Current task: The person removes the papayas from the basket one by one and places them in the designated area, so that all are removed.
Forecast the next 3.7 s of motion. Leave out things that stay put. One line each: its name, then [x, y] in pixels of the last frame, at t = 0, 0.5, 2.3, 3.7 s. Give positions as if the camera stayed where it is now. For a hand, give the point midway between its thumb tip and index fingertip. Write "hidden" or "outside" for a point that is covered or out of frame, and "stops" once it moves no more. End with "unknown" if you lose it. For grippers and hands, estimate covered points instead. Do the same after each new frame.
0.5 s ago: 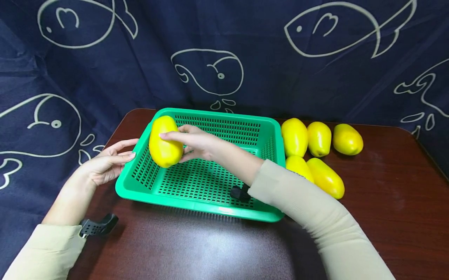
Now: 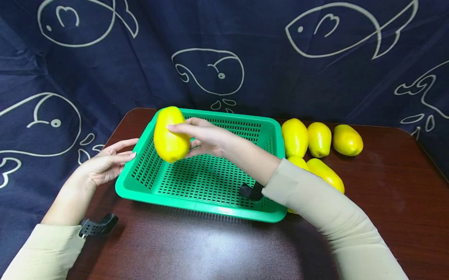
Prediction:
yellow papaya: [172, 135] [179, 130] [243, 116] [279, 110]
right hand: [176, 129] [184, 124] [249, 109] [287, 105]

